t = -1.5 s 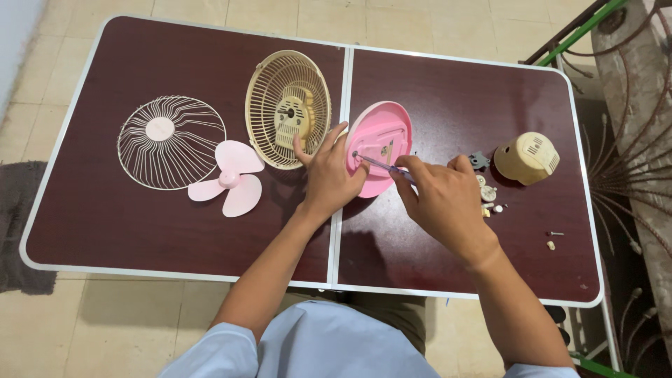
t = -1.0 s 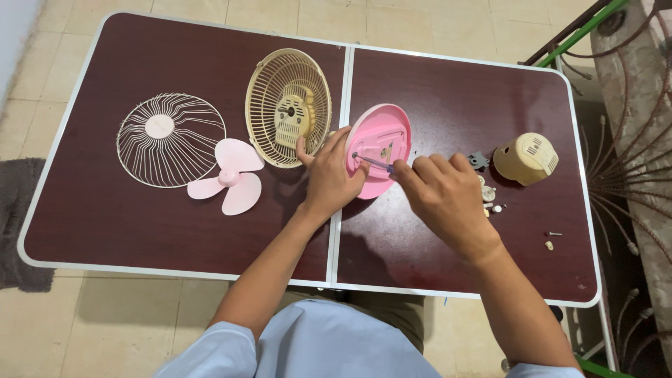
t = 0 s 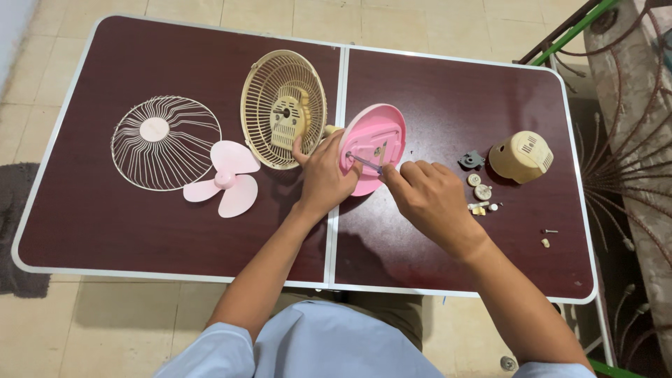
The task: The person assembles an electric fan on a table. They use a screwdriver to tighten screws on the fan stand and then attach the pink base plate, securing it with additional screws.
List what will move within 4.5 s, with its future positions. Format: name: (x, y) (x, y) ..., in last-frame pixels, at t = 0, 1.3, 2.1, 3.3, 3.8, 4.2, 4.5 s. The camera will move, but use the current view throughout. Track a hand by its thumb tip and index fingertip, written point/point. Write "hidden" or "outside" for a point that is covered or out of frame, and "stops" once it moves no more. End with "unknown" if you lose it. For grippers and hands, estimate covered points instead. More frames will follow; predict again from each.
pink fan base with cream stand: (373, 149) (374, 148) (370, 146) (365, 143) (370, 159) (370, 160) (368, 164)
blue-handled screwdriver: (379, 168) (382, 164) (380, 168) (418, 162) (411, 183) (412, 185) (417, 192)
left hand: (362, 164)/(345, 132) (362, 163)/(347, 133) (359, 161)/(344, 129) (359, 157)/(344, 135) (361, 170)/(350, 144) stops
right hand: (390, 177)/(388, 168) (403, 172)/(393, 164) (381, 175)/(393, 172) (415, 168)/(422, 163) (415, 192)/(420, 188) (415, 194)/(421, 189) (439, 191)/(443, 190)

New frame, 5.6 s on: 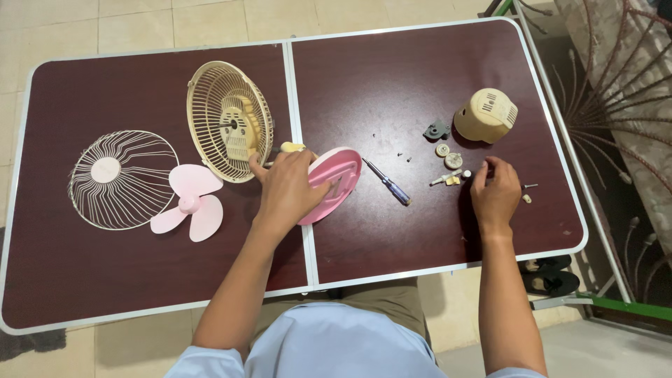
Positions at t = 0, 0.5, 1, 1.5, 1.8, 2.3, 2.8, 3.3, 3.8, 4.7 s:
pink fan base with cream stand: (330, 185) (331, 184) (312, 172) (306, 175) (305, 176) (305, 179) (306, 180) (306, 185) (305, 188) (312, 188)
small dark screw: hidden (408, 163) (359, 161) (334, 147) (330, 148) (330, 149) (330, 149) (331, 155) hidden hidden
left hand: (330, 185)/(315, 163) (324, 178)/(321, 162) (302, 168)/(296, 157) (296, 172)/(289, 158) (297, 174)/(288, 160) (294, 175)/(287, 160) (295, 174)/(290, 161) (300, 180)/(290, 168) (298, 183)/(294, 164) (309, 181)/(302, 161)
right hand: (484, 163)/(487, 159) (415, 170)/(412, 163) (361, 170)/(360, 163) (338, 155)/(338, 149) (334, 155)/(334, 148) (332, 150)/(340, 141) (336, 156)/(338, 141) (336, 163)/(334, 155) (337, 166)/(332, 157) (341, 168)/(341, 158)

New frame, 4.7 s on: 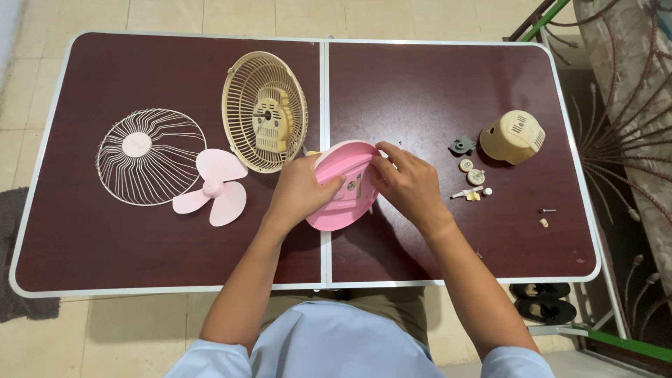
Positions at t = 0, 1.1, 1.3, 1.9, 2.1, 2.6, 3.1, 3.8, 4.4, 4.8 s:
pink fan base with cream stand: (343, 186) (344, 189) (348, 188) (358, 175) (363, 172) (365, 171) (363, 171) (351, 174) (345, 176) (342, 175)
small dark screw: hidden hidden hidden hidden hidden hidden hidden hidden (412, 149) (377, 147)
left hand: (342, 178)/(337, 159) (346, 181)/(338, 167) (348, 181)/(341, 169) (351, 172)/(346, 158) (354, 174)/(351, 157) (358, 176)/(352, 158) (355, 173)/(349, 156) (344, 171)/(338, 152) (335, 170)/(329, 158) (332, 168)/(328, 156)
right hand: (374, 170)/(376, 160) (375, 169)/(379, 162) (374, 170)/(379, 161) (379, 159)/(381, 155) (385, 158)/(382, 156) (384, 157)/(382, 157) (389, 160)/(387, 160) (419, 167)/(425, 161) (415, 152)/(414, 147) (381, 155)/(381, 148)

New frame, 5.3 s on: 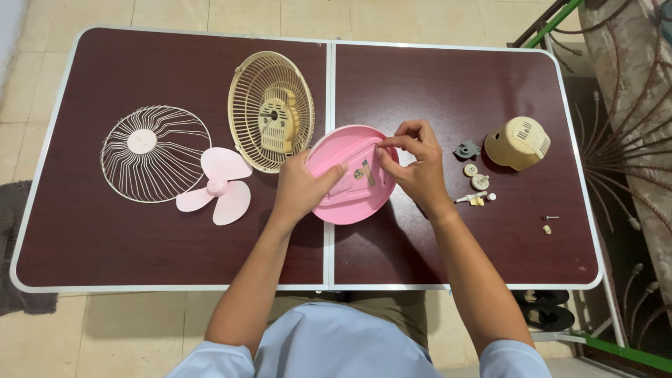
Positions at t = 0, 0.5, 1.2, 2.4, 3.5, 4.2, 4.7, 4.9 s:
blue-handled screwdriver: (412, 192) (412, 192) (412, 192) (413, 160) (411, 158) (410, 158) (406, 159) (403, 158)
left hand: (343, 167)/(336, 157) (344, 166)/(335, 156) (344, 160)/(336, 150) (350, 158)/(343, 145) (350, 160)/(343, 145) (345, 162)/(342, 143) stops
right hand: (377, 153)/(380, 146) (380, 145)/(387, 141) (407, 181)/(416, 174) (416, 168)/(419, 155) (413, 164)/(421, 161) (410, 171)/(418, 160) (406, 163)/(416, 163) (404, 166)/(413, 162)

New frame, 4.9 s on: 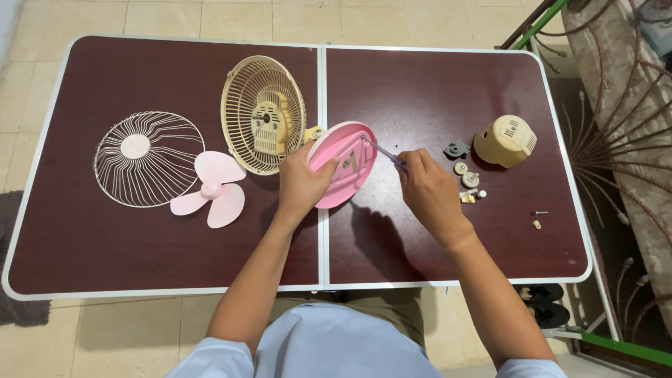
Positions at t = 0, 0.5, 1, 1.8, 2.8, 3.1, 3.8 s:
blue-handled screwdriver: (393, 158) (391, 157) (391, 159) (391, 155) (396, 152) (393, 141) (392, 141)
left hand: (335, 160)/(329, 144) (333, 161)/(327, 139) (333, 161)/(329, 142) (332, 159)/(328, 138) (335, 159)/(330, 140) (335, 151)/(331, 131) (335, 145)/(332, 126)
right hand: (394, 164)/(402, 161) (393, 167)/(404, 153) (390, 164)/(401, 164) (393, 162)/(402, 157) (400, 160)/(405, 151) (398, 147)/(406, 143) (395, 150)/(401, 140)

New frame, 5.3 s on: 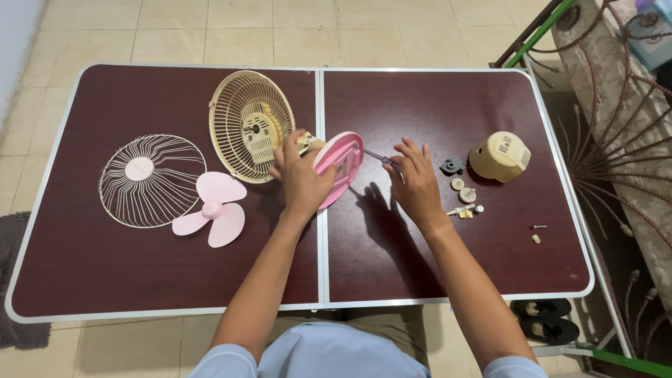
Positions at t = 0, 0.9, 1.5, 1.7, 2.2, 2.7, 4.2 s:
blue-handled screwdriver: (385, 160) (410, 196) (405, 197) (405, 197) (405, 197) hidden hidden
small dark screw: hidden (395, 162) (395, 162) (389, 164) (375, 168) (360, 172) hidden
left hand: (333, 169)/(327, 153) (333, 169)/(326, 150) (332, 169)/(316, 151) (331, 169)/(319, 153) (329, 168)/(320, 152) (327, 165)/(314, 154) (324, 162)/(313, 149)
right hand: (385, 166)/(392, 161) (412, 200)/(419, 196) (408, 179)/(411, 175) (403, 167)/(400, 162) (393, 164)/(395, 164) (362, 175)/(363, 171) (368, 173)/(372, 169)

